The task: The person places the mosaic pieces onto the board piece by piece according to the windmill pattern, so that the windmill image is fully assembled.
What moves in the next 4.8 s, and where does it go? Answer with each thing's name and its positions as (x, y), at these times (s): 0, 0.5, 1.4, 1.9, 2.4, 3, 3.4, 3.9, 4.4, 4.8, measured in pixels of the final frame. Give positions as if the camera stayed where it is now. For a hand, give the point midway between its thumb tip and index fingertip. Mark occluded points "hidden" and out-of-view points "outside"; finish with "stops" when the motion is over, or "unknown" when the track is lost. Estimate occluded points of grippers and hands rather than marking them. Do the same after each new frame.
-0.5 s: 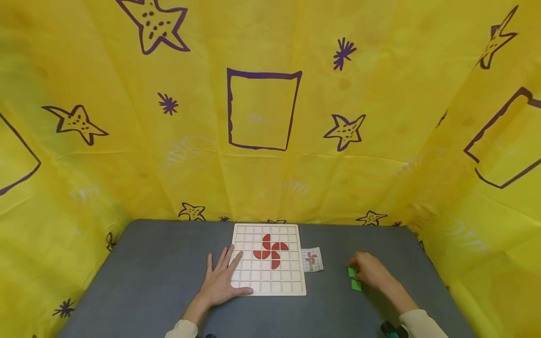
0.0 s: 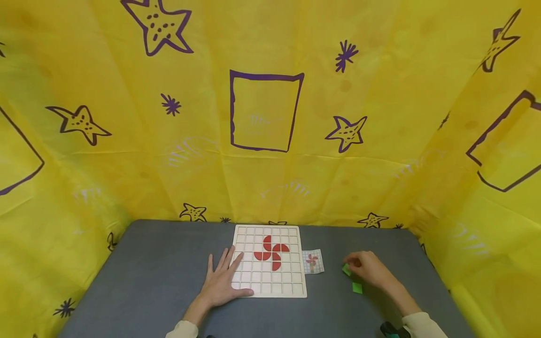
green square tile: (347, 269) (336, 266) (319, 261) (302, 260) (284, 263) (270, 265) stops
right hand: (344, 268) (333, 264) (319, 259) (301, 258) (281, 261) (268, 264) (266, 264) (266, 265) (267, 261) (284, 252)

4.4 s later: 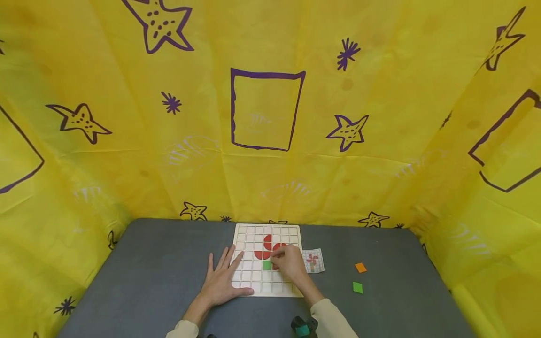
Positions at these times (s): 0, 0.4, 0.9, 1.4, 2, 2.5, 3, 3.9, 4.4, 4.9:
orange square tile: (360, 268) (360, 268) (360, 268) (360, 268) (360, 268) (360, 267) (360, 267) (347, 262) (329, 262) (307, 267)
right hand: (268, 260) (285, 251) (316, 249) (339, 252) (358, 262) (357, 268) (356, 269) (345, 262) (327, 262) (304, 267)

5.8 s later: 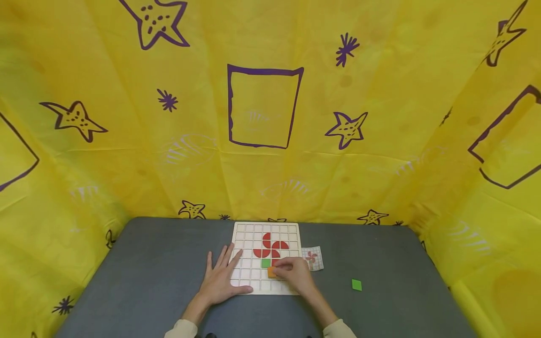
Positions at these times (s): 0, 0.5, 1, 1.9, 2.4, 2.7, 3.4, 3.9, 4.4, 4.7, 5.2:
green square tile: (357, 284) (357, 284) (357, 284) (357, 284) (357, 284) (357, 284) (357, 284) (356, 284) (357, 285) (352, 281) (338, 278)
right hand: (270, 272) (265, 274) (265, 274) (291, 265) (311, 262) (326, 263) (350, 275) (351, 290) (352, 288) (348, 282) (335, 277)

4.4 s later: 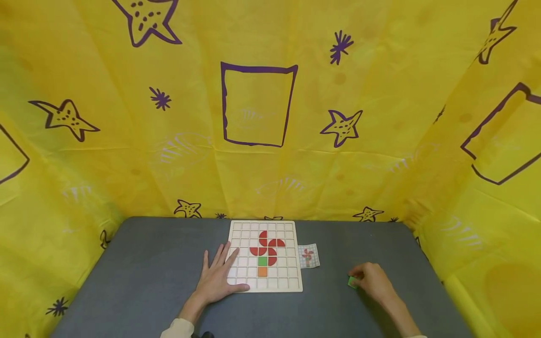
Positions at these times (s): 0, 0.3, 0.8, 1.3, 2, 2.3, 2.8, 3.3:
green square tile: (353, 282) (347, 278) (333, 275) (315, 275) (296, 277) (283, 280) (269, 280) (263, 282)
right hand: (348, 284) (344, 279) (331, 274) (313, 275) (293, 277) (281, 278) (267, 279) (261, 281)

